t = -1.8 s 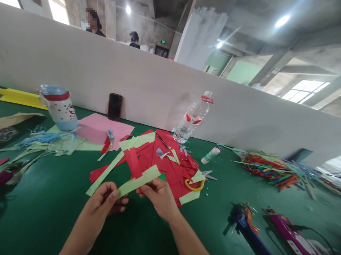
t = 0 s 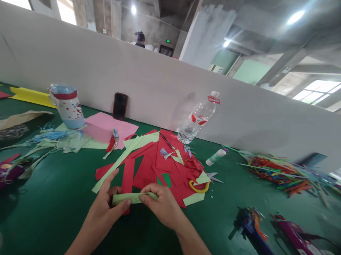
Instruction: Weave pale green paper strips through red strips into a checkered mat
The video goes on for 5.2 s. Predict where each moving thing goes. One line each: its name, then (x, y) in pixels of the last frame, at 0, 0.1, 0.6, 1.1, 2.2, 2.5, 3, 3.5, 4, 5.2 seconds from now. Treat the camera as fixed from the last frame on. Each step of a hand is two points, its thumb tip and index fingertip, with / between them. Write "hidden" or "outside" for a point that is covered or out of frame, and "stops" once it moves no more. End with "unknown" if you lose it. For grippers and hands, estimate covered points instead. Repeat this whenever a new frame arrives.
wide pale green paper strip: (135, 198) (135, 197) (139, 231) (126, 223) (119, 220) (120, 222) (116, 223) (118, 225) (119, 223) (130, 233)
red paper strip: (128, 181) (127, 181) (147, 197) (147, 189) (144, 191) (143, 193) (141, 195) (138, 196) (141, 194) (143, 202)
left hand: (133, 195)/(118, 170) (132, 193)/(116, 169) (131, 197)/(125, 174) (135, 198)/(128, 176) (133, 195)/(131, 181) (133, 197)/(133, 186) (128, 188)/(127, 189) (133, 192)/(131, 191) (134, 193)/(132, 197) (131, 198)/(132, 194)
right hand: (140, 196)/(139, 198) (141, 195)/(140, 198) (138, 207)/(132, 195) (147, 181)/(144, 188) (139, 193)/(136, 187) (140, 194)/(136, 194) (142, 194)/(139, 190) (138, 196)/(133, 194) (141, 193)/(137, 199) (143, 195)/(140, 194)

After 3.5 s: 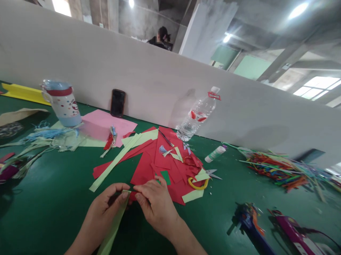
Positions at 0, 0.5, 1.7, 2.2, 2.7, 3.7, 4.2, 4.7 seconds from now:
wide pale green paper strip: (116, 224) (117, 222) (128, 232) (119, 237) (126, 219) (122, 221) (123, 220) (127, 233)
red paper strip: (135, 196) (138, 194) (141, 197) (115, 190) (101, 202) (109, 203) stops
left hand: (131, 190)/(129, 189) (132, 192)/(130, 195) (129, 196)/(130, 192) (98, 214)/(105, 207) (99, 235)/(104, 225) outside/(104, 239) outside/(104, 241) outside/(108, 250)
right hand: (137, 194)/(131, 192) (139, 191)/(135, 197) (142, 193)/(139, 192) (142, 190)/(136, 184) (120, 247)/(116, 236) (125, 245)/(113, 241) (121, 246)/(112, 236) (122, 254)/(115, 239)

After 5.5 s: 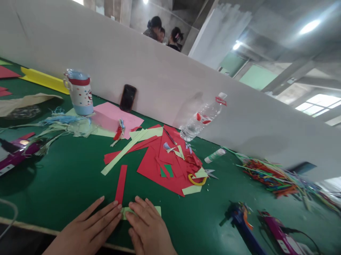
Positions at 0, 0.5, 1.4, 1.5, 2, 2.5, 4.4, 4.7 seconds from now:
left hand: (112, 254)/(127, 217) (109, 248)/(125, 219) (107, 245)/(123, 221) (108, 245)/(124, 220) (106, 237)/(125, 221) (99, 246)/(118, 220) (109, 226)/(115, 214) (102, 206)/(110, 193)
right hand: (131, 228)/(125, 216) (129, 234)/(124, 215) (162, 229)/(155, 212) (139, 235)/(138, 211) (121, 234)/(121, 216) (125, 230)/(122, 216) unknown

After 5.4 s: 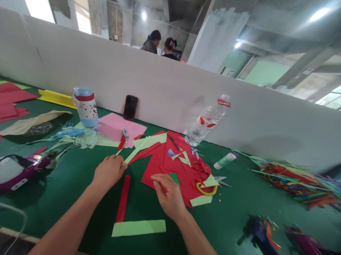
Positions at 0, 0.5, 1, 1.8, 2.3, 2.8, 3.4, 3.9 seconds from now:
long narrow pale green paper strip: (130, 156) (132, 154) (137, 145) (151, 147) (154, 155) (151, 153) (140, 150) (139, 149)
long narrow pale green paper strip: hidden hidden (135, 143) (134, 144) (126, 158) stops
right hand: (155, 181)/(149, 178) (153, 182)/(146, 179) (153, 182)/(146, 179) (154, 182)/(148, 177) (154, 181)/(149, 177) (154, 183)/(147, 180) (152, 185)/(145, 183) (158, 179)/(153, 173)

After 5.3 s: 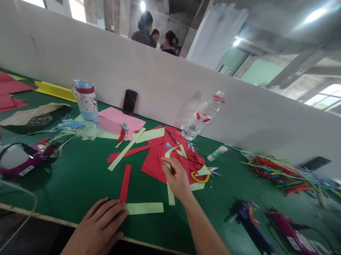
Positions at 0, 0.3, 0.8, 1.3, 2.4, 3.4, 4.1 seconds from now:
wide pale green paper strip: (141, 208) (141, 208) (141, 208) (132, 209) (141, 207) (141, 208) (133, 210)
long narrow pale green paper strip: (168, 174) (160, 166) (157, 170) stops
left hand: (120, 226)/(129, 212) (121, 226)/(129, 212) (121, 228)/(128, 212) (116, 232)/(126, 214) (120, 237)/(131, 214) (119, 235)/(130, 212) (106, 230)/(118, 206)
right hand: (164, 165)/(160, 159) (157, 167)/(151, 159) (143, 200)/(137, 187) (130, 237)/(129, 209) (132, 235)/(129, 209) (131, 236)/(129, 209) (133, 233)/(130, 209)

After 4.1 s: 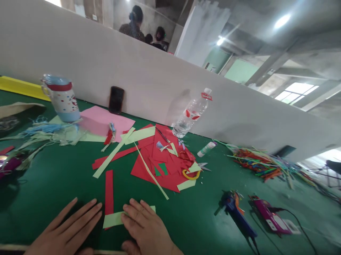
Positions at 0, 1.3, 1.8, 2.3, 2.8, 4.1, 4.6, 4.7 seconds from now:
wide pale green paper strip: (124, 217) (119, 212) (118, 212) (119, 212) (114, 216) (132, 211) stops
red paper strip: (109, 195) (120, 185) stops
left hand: (92, 246)/(105, 217) (111, 211)/(109, 212) (111, 220)/(109, 214) (108, 223)/(112, 214) (92, 229)/(105, 219) (109, 206)/(116, 187) unknown

